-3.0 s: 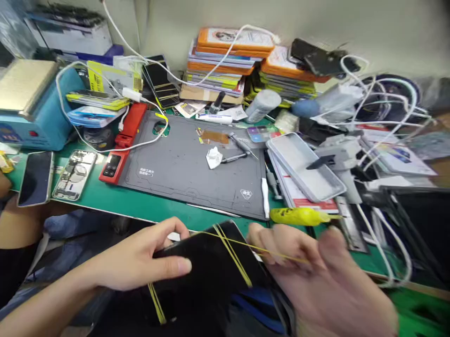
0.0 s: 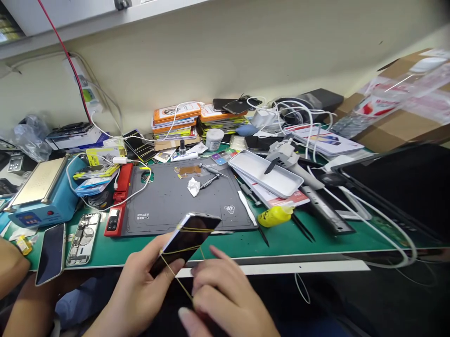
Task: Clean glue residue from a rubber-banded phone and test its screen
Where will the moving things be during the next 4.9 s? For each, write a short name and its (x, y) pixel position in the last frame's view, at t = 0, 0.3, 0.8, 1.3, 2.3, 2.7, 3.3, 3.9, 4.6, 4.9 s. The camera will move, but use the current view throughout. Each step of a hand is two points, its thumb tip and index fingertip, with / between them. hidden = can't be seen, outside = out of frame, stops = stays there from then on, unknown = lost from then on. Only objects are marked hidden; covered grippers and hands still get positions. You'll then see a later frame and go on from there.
white-backed smartphone: (184, 245) (181, 261) (199, 267) (195, 252) (187, 243) (203, 237) (182, 245) (166, 250) (162, 262) (165, 260)
yellow rubber band: (179, 271) (206, 269) hidden hidden (184, 241) (196, 239) (180, 241) (167, 242) (163, 248) (167, 249)
left hand: (184, 261)/(185, 243) (185, 276)/(181, 259) (161, 274)/(198, 257) (175, 269)/(198, 249) unknown
right hand: (199, 305)/(206, 321) (254, 248)/(270, 283) (215, 281)/(224, 270) (198, 280)/(183, 278) (200, 231)/(205, 244) (211, 246)/(204, 237) (242, 217)/(233, 215) (245, 197)/(248, 194) (241, 184)/(243, 188) (229, 178)/(231, 180)

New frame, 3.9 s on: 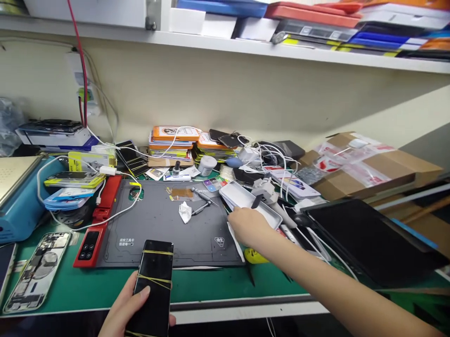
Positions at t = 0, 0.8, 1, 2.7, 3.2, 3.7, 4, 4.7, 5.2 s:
white-backed smartphone: (153, 292) (149, 312) (153, 309) hidden hidden (148, 293) outside outside outside
yellow rubber band: (155, 280) (151, 291) (156, 292) hidden hidden (149, 291) outside outside outside
yellow rubber band: hidden hidden (226, 219) (216, 299) (207, 293) (143, 303) outside outside (228, 299)
right hand: (235, 229)/(237, 226) (235, 217)/(237, 221) (227, 210)/(229, 213) (233, 296)/(214, 294) (215, 299)/(210, 297) outside outside (240, 303)/(265, 320) (229, 251)/(248, 258)

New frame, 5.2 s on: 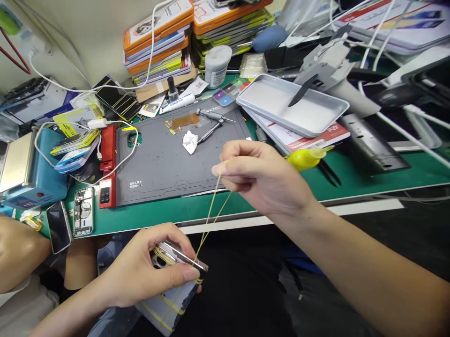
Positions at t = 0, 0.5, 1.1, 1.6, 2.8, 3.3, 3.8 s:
white-backed smartphone: (172, 286) (172, 292) (139, 257) (144, 237) hidden hidden (152, 174)
yellow rubber band: (171, 303) (172, 307) (143, 255) (142, 227) hidden hidden hidden
yellow rubber band: (211, 215) (202, 205) (165, 209) (172, 212) hidden hidden hidden
left hand: (203, 272)/(194, 252) (200, 286)/(198, 260) (150, 199)/(146, 193) (142, 180)/(141, 175) unknown
right hand: (213, 171)/(241, 172) (196, 163)/(218, 159) (177, 223)/(187, 228) (193, 252)/(197, 257) unknown

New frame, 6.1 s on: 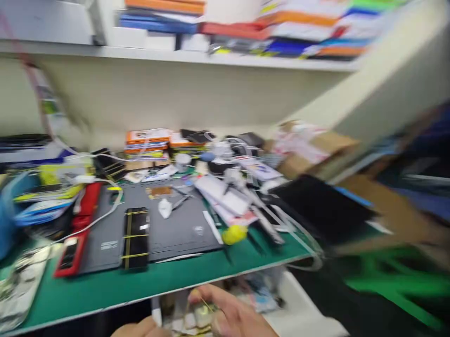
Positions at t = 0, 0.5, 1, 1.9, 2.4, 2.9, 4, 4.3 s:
white-backed smartphone: (136, 239) (129, 247) (143, 303) outside outside (109, 323) outside outside
yellow rubber band: (136, 236) (139, 264) (145, 306) outside outside (117, 325) hidden hidden
yellow rubber band: (200, 311) hidden hidden (170, 336) (160, 308) hidden outside outside

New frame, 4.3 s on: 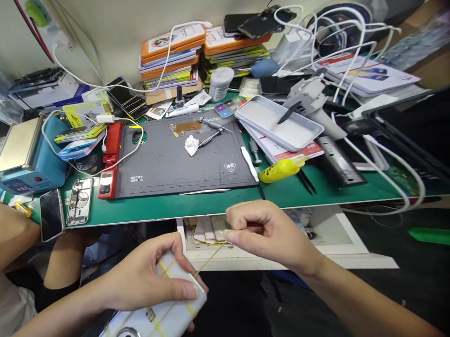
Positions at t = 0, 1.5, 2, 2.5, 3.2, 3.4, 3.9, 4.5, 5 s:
white-backed smartphone: (158, 304) (152, 249) (161, 234) (157, 229) (166, 220) (166, 221) (175, 219) (173, 237) (165, 230)
yellow rubber band: hidden (148, 235) (153, 221) (149, 220) (159, 216) (161, 219) (170, 219) (178, 236) (172, 228)
left hand: (203, 291)/(182, 270) (136, 193)/(137, 187) (137, 182)/(135, 175) (134, 178)/(129, 172) (134, 201)/(128, 188) (133, 203)/(133, 196) (136, 207)/(134, 192) (135, 224)/(149, 213) (127, 203)/(147, 203)

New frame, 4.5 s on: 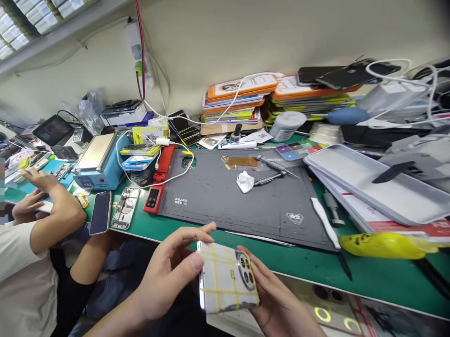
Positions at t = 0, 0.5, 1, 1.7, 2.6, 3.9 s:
white-backed smartphone: (226, 277) (216, 265) (228, 258) (206, 225) (209, 220) (212, 224)
yellow rubber band: (233, 278) (224, 265) (222, 270) (208, 223) (211, 219) (212, 223)
crumpled white wipe: (245, 182) (245, 182) (245, 182) (257, 201) (267, 202) (253, 210)
left hand: (203, 251)/(209, 241) (186, 224)/(199, 228) (224, 274)/(229, 247) (198, 211)/(200, 207) (212, 213)/(207, 208) (210, 228)/(197, 214)
right hand: (248, 262)/(237, 247) (265, 254)/(252, 241) (266, 222)/(242, 209) (261, 194)/(263, 187) (284, 202)/(271, 194) (316, 248)/(306, 244)

